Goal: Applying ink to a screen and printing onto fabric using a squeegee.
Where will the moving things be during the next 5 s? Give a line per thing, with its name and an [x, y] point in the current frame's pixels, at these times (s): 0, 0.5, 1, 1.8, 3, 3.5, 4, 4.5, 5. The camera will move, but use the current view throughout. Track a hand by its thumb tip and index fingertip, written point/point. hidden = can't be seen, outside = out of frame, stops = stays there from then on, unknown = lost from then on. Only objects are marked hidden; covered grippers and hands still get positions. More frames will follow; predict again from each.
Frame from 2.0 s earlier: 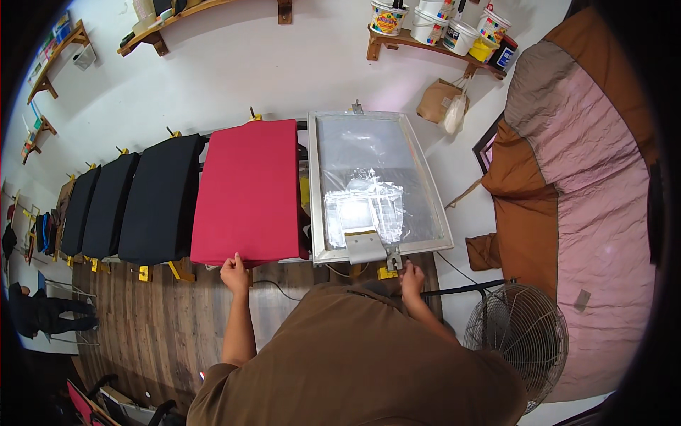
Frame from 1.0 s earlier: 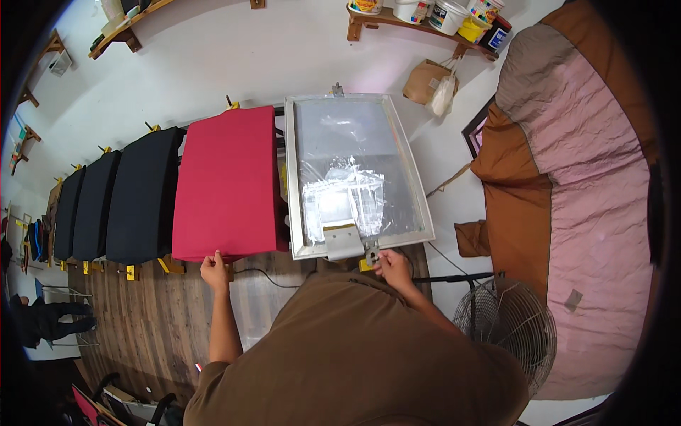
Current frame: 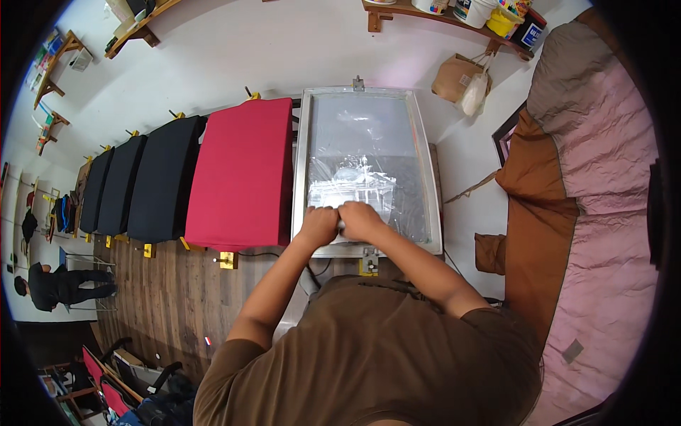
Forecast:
metal-handled squeegee: [340, 225] [344, 213] [344, 184] [345, 210] [346, 232] [344, 182] [345, 205] [345, 208] [347, 217]
left hand: [332, 226]/[331, 222] [335, 220]/[334, 215] [335, 193]/[336, 185] [335, 215]/[334, 210] [336, 230]/[335, 230] [335, 189]/[336, 183] [337, 212]/[335, 207] [336, 218]/[335, 211] [337, 215]/[338, 214]
right hand: [345, 230]/[346, 219] [353, 218]/[351, 212] [352, 191]/[350, 183] [353, 217]/[354, 211] [354, 232]/[351, 226] [350, 189]/[349, 182] [353, 213]/[352, 206] stops

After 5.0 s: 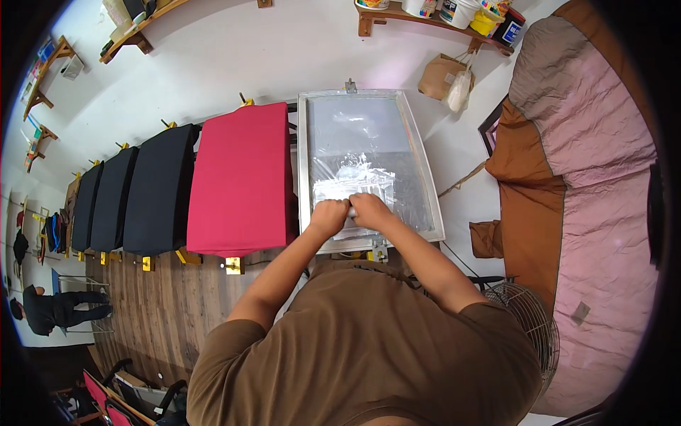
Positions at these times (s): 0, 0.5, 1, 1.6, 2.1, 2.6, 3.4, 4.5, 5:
metal-handled squeegee: [350, 213] [349, 201] [346, 189] [349, 218] [348, 204] [348, 209] [350, 221] [350, 225] [344, 184]
left hand: [341, 212]/[341, 210] [341, 209]/[339, 204] [337, 194]/[337, 191] [342, 226]/[339, 222] [340, 204]/[342, 199] [341, 216]/[339, 210] [343, 224]/[339, 220] [344, 229]/[340, 224] [338, 190]/[338, 183]
right hand: [358, 212]/[355, 207] [355, 209]/[354, 202] [352, 196]/[351, 190] [356, 227]/[356, 218] [354, 206]/[353, 199] [355, 217]/[355, 209] [355, 229]/[356, 220] [358, 232]/[356, 222] [349, 191]/[347, 183]

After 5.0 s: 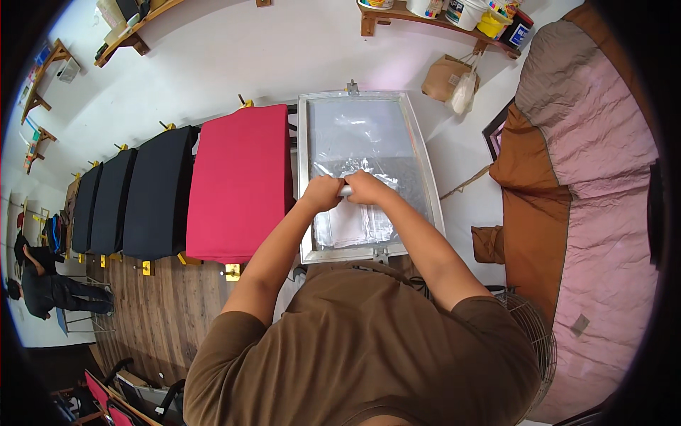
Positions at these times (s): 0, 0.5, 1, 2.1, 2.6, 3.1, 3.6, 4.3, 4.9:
metal-handled squeegee: [345, 190] [349, 236] [346, 199] [345, 191] [349, 234] [348, 199] [349, 226] [345, 194] [349, 217]
left hand: [338, 196]/[339, 189] [341, 235]/[339, 232] [339, 207]/[340, 198] [339, 196]/[339, 189] [342, 234]/[340, 229] [340, 202]/[342, 194] [343, 233]/[342, 227] [339, 198]/[337, 191] [343, 230]/[342, 220]
right hand: [350, 198]/[348, 189] [356, 240]/[353, 231] [353, 211]/[351, 202] [352, 197]/[348, 188] [355, 239]/[356, 229] [352, 203]/[350, 192] [356, 235]/[353, 225] [351, 201]/[349, 191] [357, 230]/[356, 221]

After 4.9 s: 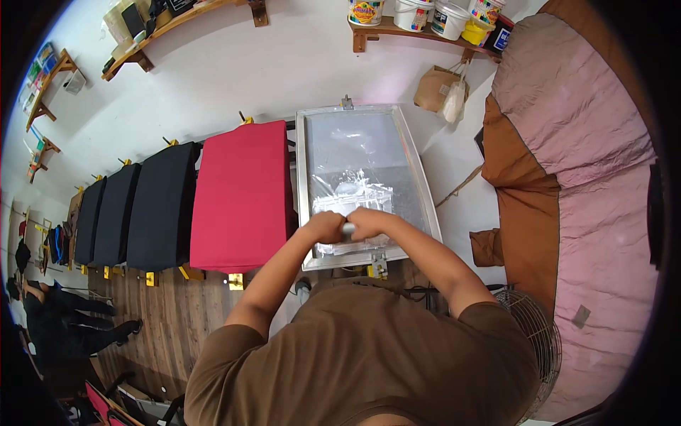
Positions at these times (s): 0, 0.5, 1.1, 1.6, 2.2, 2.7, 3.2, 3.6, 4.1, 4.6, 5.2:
metal-handled squeegee: [348, 227] [349, 238] [344, 203] [346, 217] [349, 235] [351, 257] stops
left hand: [342, 238]/[341, 230] [341, 235]/[341, 231] [337, 208]/[339, 200] [339, 220]/[339, 214] [342, 240]/[341, 233] [349, 266]/[343, 250] [351, 274]/[342, 247] [294, 271]/[284, 264] [285, 308]/[280, 312] [254, 303]/[258, 309] [230, 265]/[238, 271]
right hand: [356, 238]/[354, 229] [355, 241]/[353, 229] [350, 209]/[344, 198] [352, 224]/[350, 215] [354, 243]/[353, 233] [355, 264]/[356, 248] [356, 272]/[356, 251] [379, 271]/[389, 279] [382, 264]/[385, 271] stops

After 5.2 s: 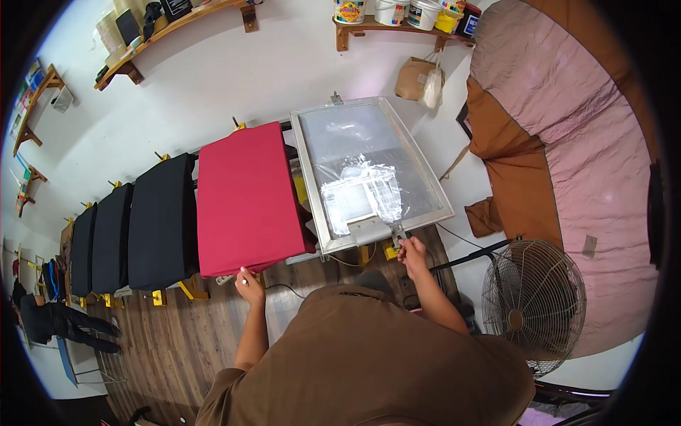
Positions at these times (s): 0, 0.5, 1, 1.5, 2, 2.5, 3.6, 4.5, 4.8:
metal-handled squeegee: [369, 230] [369, 230] [369, 230] [369, 230] [369, 230] [365, 232] [360, 227] [346, 182] [347, 184]
left hand: [243, 266]/[252, 273] [244, 267]/[251, 277] [246, 267]/[253, 276] [248, 267]/[252, 277] [248, 271]/[240, 274] [297, 241]/[277, 236] [353, 233]/[349, 231] [339, 191]/[336, 189] [340, 193]/[337, 192]
right hand: [400, 240]/[406, 247] [401, 240]/[407, 247] [400, 240]/[407, 246] [400, 240]/[407, 246] [401, 242]/[412, 246] [375, 246]/[368, 227] [368, 230]/[366, 227] [356, 188]/[354, 185] [357, 190]/[356, 188]

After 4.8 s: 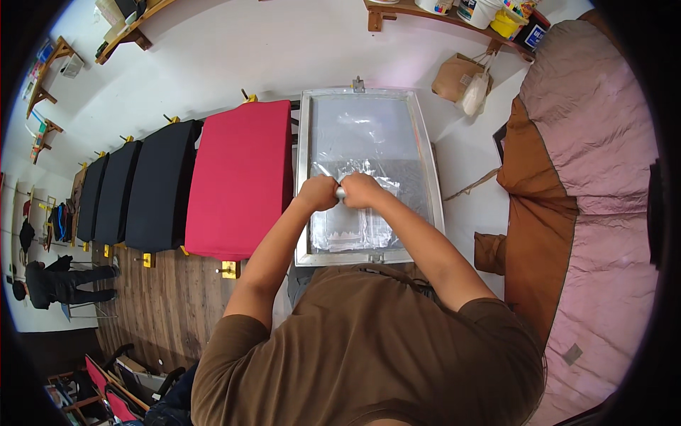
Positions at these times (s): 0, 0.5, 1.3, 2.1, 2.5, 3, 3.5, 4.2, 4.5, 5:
metal-handled squeegee: [340, 193] [346, 236] [342, 199] [343, 204] [347, 223] [345, 207] [344, 211] [341, 196] [344, 215] [347, 222]
left hand: [333, 199]/[331, 196] [338, 234]/[340, 226] [333, 205]/[333, 202] [333, 207]/[333, 207] [338, 221]/[336, 221] [335, 211]/[333, 211] [335, 213]/[333, 213] [331, 201]/[331, 199] [336, 216]/[335, 215] [340, 230]/[336, 226]
right hand: [351, 200]/[351, 197] [352, 232]/[349, 225] [351, 206]/[351, 201] [354, 211]/[353, 207] [354, 222]/[352, 216] [353, 214]/[354, 208] [352, 217]/[353, 213] [349, 204]/[348, 197] [352, 221]/[351, 214] [354, 230]/[355, 225]

